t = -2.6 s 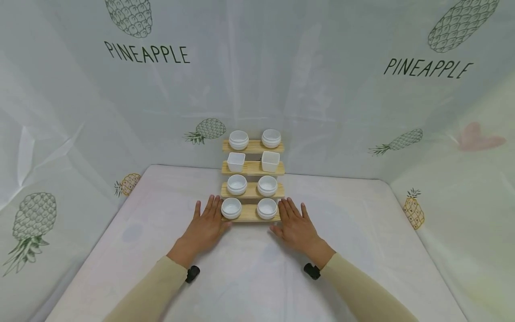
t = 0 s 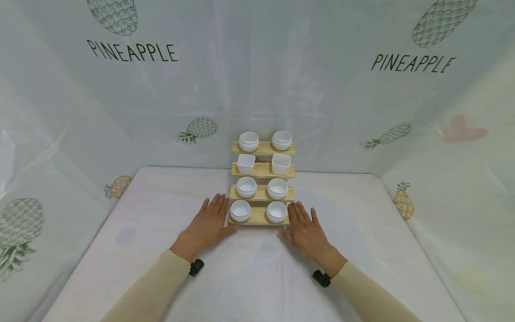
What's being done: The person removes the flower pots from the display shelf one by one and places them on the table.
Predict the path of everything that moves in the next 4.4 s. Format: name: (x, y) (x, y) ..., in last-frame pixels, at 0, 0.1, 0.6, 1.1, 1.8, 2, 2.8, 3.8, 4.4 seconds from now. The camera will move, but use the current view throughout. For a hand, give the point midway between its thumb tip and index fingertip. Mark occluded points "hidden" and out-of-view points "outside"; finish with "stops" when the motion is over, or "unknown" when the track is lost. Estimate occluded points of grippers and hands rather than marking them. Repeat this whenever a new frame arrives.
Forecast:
left hand: (231, 214) (226, 211) (231, 193) (234, 192) (236, 189) unknown

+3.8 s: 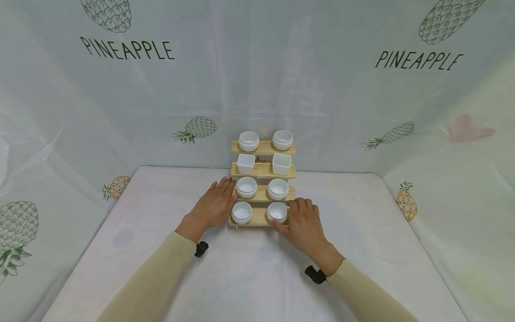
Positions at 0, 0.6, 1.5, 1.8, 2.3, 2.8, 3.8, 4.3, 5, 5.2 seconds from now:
round white flower pot: (277, 212) (282, 214) (310, 193) (305, 192) stops
right hand: (282, 217) (286, 218) (315, 195) (311, 195) (313, 196) (311, 192) (310, 188) (308, 186) (247, 216) (243, 216)

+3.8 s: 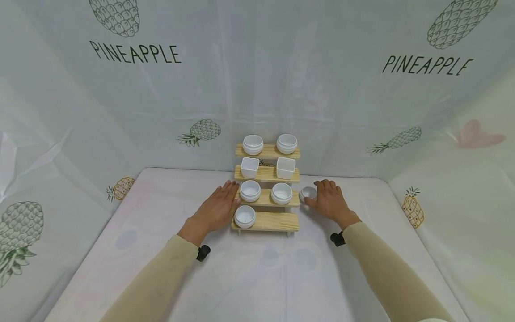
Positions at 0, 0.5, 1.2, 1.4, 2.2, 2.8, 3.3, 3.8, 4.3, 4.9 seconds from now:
round white flower pot: (245, 216) (245, 216) (245, 216) (245, 216) (248, 220) (275, 224) (320, 209) (335, 199) stops
right hand: (314, 192) (313, 190) (251, 219) (247, 219) (251, 225) (281, 230) (328, 214) (342, 203) stops

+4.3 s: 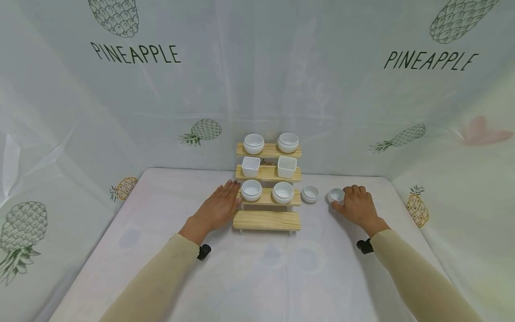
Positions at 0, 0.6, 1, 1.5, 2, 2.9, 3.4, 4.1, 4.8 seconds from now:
round white flower pot: (283, 192) (283, 192) (283, 192) (283, 192) (283, 192) (283, 192) (283, 192) (284, 193) (299, 193)
right hand: (344, 200) (344, 200) (344, 199) (343, 198) (336, 189) (291, 196) (288, 196) (289, 197) (305, 198)

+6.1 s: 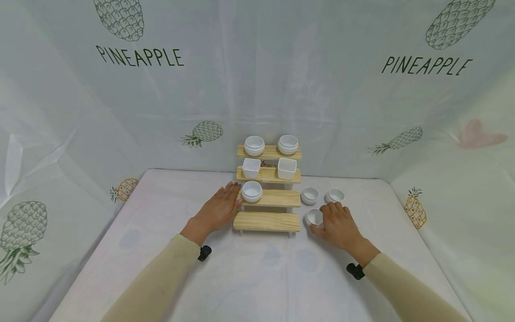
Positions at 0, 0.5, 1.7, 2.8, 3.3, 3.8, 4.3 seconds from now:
right hand: (321, 223) (320, 220) (319, 220) (277, 200) (253, 196) stops

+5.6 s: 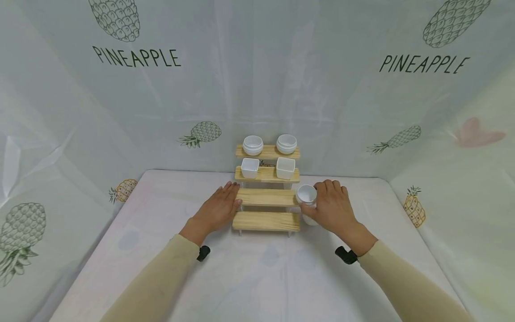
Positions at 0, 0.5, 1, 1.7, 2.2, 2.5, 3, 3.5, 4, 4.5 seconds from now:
round white flower pot: (307, 196) (335, 202) (338, 215) (341, 216) (340, 216) (340, 217) (340, 217) hidden hidden hidden
right hand: (312, 199) (341, 207) (346, 218) (348, 220) (348, 220) (347, 215) (319, 181) (294, 170) stops

